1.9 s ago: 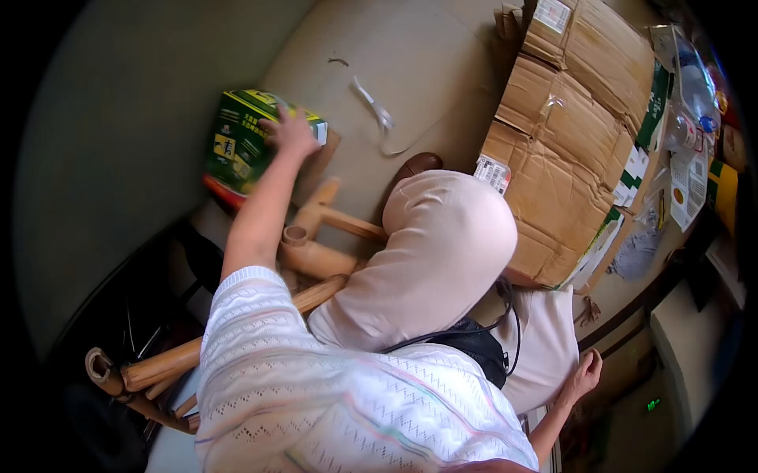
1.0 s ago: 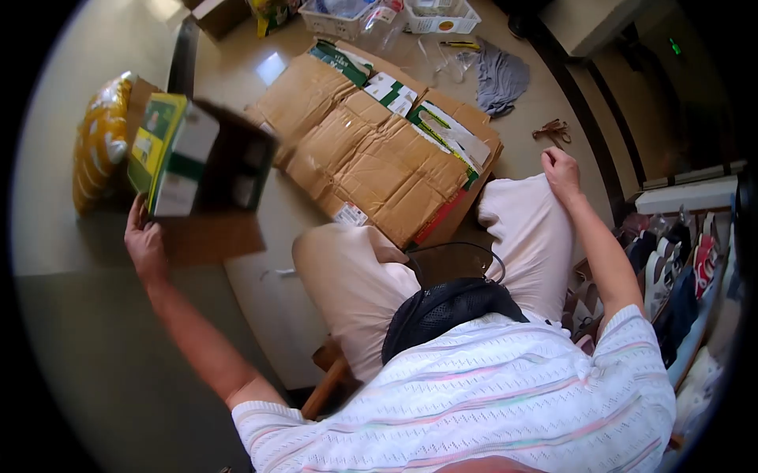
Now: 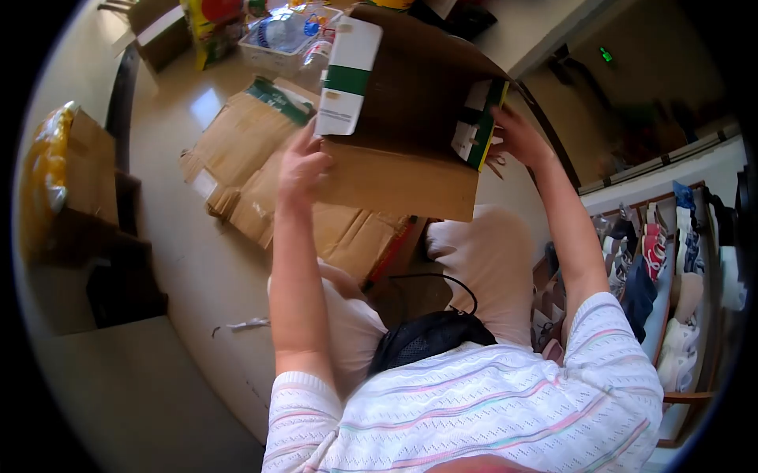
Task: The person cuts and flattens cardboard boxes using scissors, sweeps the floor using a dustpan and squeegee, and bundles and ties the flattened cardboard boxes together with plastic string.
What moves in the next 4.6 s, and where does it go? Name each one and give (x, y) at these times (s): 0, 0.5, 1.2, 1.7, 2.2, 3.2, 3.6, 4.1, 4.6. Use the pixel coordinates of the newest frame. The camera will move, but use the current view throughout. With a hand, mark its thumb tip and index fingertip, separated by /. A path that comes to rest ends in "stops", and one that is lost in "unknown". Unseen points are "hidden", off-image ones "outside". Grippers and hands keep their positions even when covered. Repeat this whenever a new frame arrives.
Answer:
green and yellow cardboard beer box: (409, 109) (495, 141) (434, 158) (490, 134) (481, 125) (326, 107) (365, 127) (378, 127) (365, 124)
red-handled scissors: hidden hidden hidden (653, 323) (653, 323) (622, 341) (623, 341) (637, 326) (530, 196)
left hand: (329, 160)/(323, 118) (360, 131)/(351, 102) (374, 154)/(343, 114) (409, 153)/(401, 142) (410, 159)/(446, 179) (244, 129)/(260, 118) (267, 136)/(290, 120) (278, 130)/(307, 113) (257, 147)/(282, 131)
right hand: (492, 107)/(480, 109) (539, 167)/(527, 159) (480, 159)/(462, 157) (518, 160)/(500, 153) (473, 157)/(458, 157) (624, 324)/(633, 324) (623, 329)/(625, 332) (643, 315)/(649, 313) (502, 198)/(496, 175)

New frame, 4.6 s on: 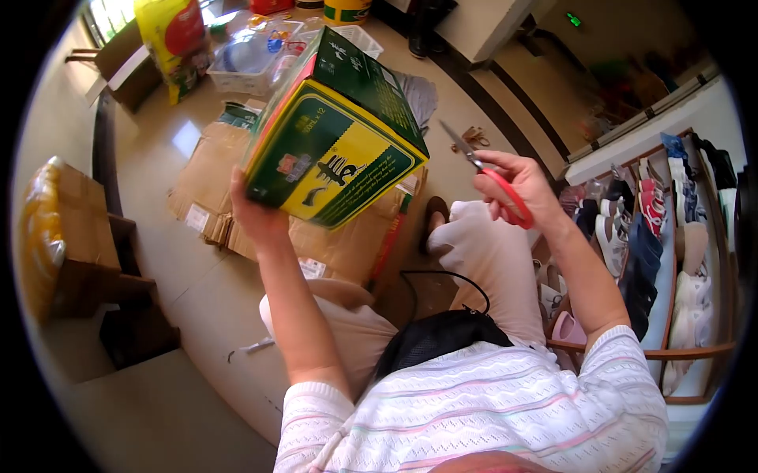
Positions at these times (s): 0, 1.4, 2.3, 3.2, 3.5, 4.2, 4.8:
green and yellow cardboard beer box: (334, 132) (270, 185) (280, 177) (282, 178) (273, 183) (274, 188) (275, 191)
red-handled scissors: (491, 180) (366, 258) (343, 268) (344, 264) (343, 261) (348, 265) (340, 256)
left hand: (233, 175)/(255, 154) (321, 198)/(279, 176) (321, 200)/(288, 171) (340, 204)/(301, 172) (327, 204)/(293, 175) (327, 201)/(289, 173) (332, 204)/(295, 174)
right hand: (479, 182)/(471, 159) (353, 262)/(356, 250) (338, 274)/(340, 276) (336, 266)/(336, 269) (333, 256)/(336, 263) (336, 268)/(340, 274) (331, 264)/(332, 264)

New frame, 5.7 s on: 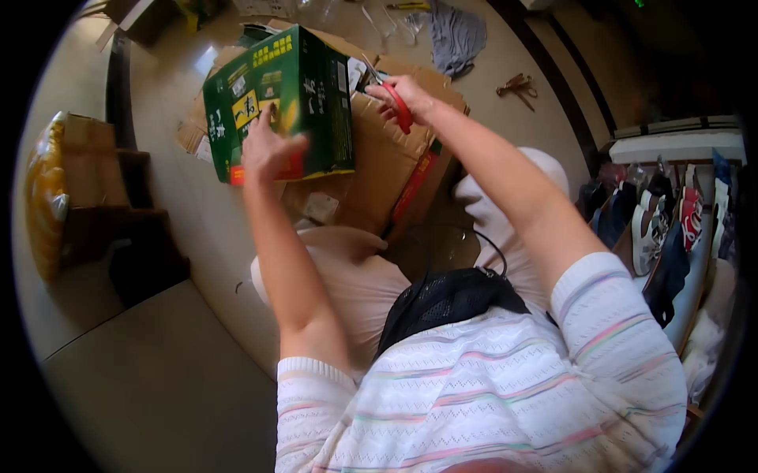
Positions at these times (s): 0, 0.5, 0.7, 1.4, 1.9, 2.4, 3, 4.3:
green and yellow cardboard beer box: (282, 106) (276, 92) (302, 65) (330, 95) (328, 96) (337, 96) (328, 104) (328, 100)
red-handled scissors: (392, 95) (365, 112) (407, 74) (359, 45) (330, 36) (337, 71) (322, 40) (420, 123)
left hand: (301, 139)/(269, 105) (297, 139)/(259, 90) (307, 123)/(246, 80) (325, 115)/(288, 112) (326, 114)/(290, 112) (328, 112)/(296, 108) (328, 118)/(289, 120) (325, 117)/(277, 116)
right hand: (367, 88)/(372, 97) (343, 97)/(336, 107) (373, 53)/(375, 59) (321, 43)/(348, 56) (296, 48)/(308, 52) (329, 83)/(337, 84) (292, 55)/(307, 50) (395, 122)/(408, 129)

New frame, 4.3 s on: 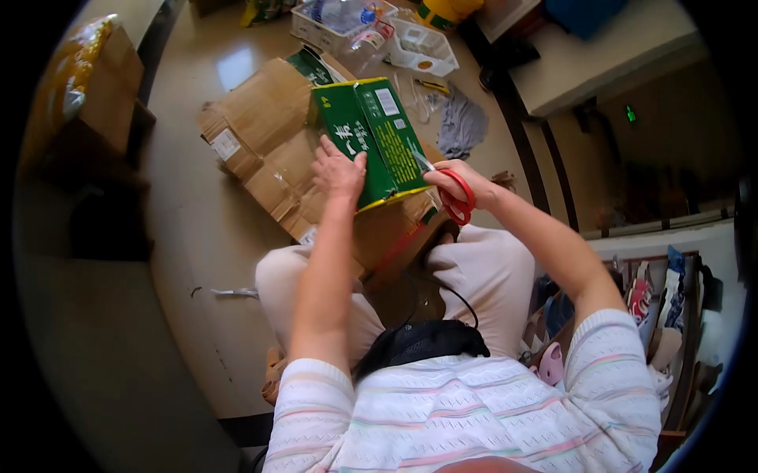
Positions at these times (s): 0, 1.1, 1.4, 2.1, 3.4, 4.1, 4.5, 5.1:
green and yellow cardboard beer box: (370, 142) (384, 150) (411, 176) (427, 181) (411, 211) (418, 212) (419, 210) (400, 140)
red-handled scissors: (445, 184) (454, 217) (555, 171) (556, 180) (513, 192) (519, 164) (509, 171) (485, 215)
left hand: (361, 155)/(320, 136) (395, 130)/(386, 127) (429, 160)/(416, 161) (461, 178)/(443, 171) (424, 192)/(444, 137) (427, 186)/(440, 137) (430, 183)/(439, 138) (363, 107)/(317, 79)
right hand: (428, 178)/(434, 187) (429, 217)/(431, 215) (531, 177)/(530, 152) (537, 195)/(531, 179) (498, 201)/(493, 185) (503, 173)/(496, 158) (493, 180)/(489, 164) (463, 220)/(459, 198)

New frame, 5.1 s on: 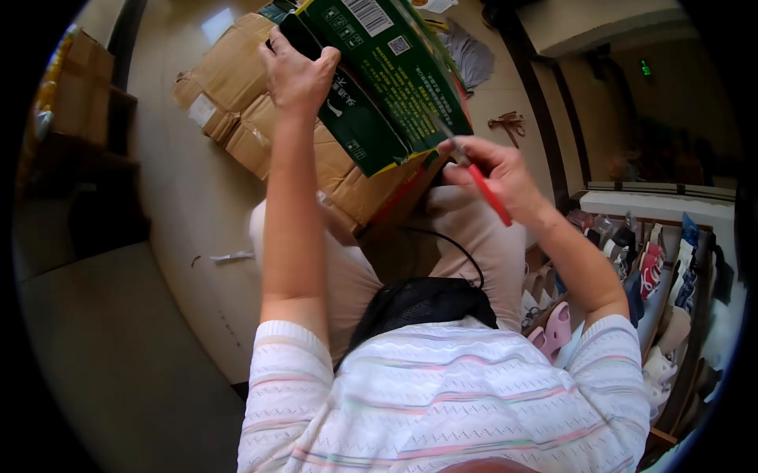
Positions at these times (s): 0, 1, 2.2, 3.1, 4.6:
green and yellow cardboard beer box: (377, 80) (451, 107) (458, 86) (428, 104) (415, 58)
red-handled scissors: (474, 173) (535, 210) hidden (568, 297) (568, 297)
left hand: (327, 49)/(271, 28) (379, 87)/(366, 81) (405, 78)/(398, 54) (432, 128)/(464, 103) (449, 115)/(416, 78)
right hand: (453, 173)/(448, 147) (518, 204)/(523, 207) (523, 128)/(555, 103) (470, 73)/(474, 53) (539, 30)/(515, 2)

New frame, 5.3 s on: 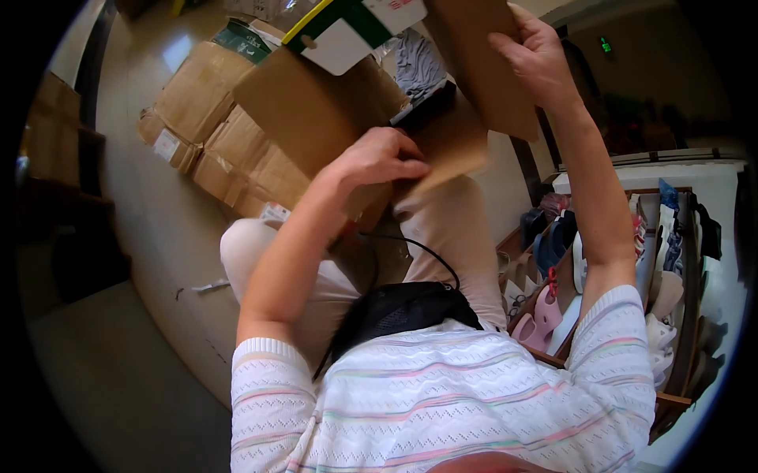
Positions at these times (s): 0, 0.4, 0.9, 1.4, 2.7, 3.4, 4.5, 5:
green and yellow cardboard beer box: (385, 95) (370, 99) (353, 110) (354, 121) (399, 118) (404, 120) (355, 81) (315, 124)
left hand: (421, 172)/(417, 162) (319, 83)/(297, 29) (285, 67)/(257, 28) (265, 64)/(248, 28) (374, 211)/(376, 172) (403, 207)/(411, 167) (182, 79)/(187, 67) (178, 111)/(186, 101)
right hand: (489, 33)/(470, 3) (458, 57)/(444, 49) (447, 65)/(432, 55) (444, 83)/(427, 66) (458, 37)/(443, 23) (454, 168)/(443, 151) outside (451, 72)/(444, 63)

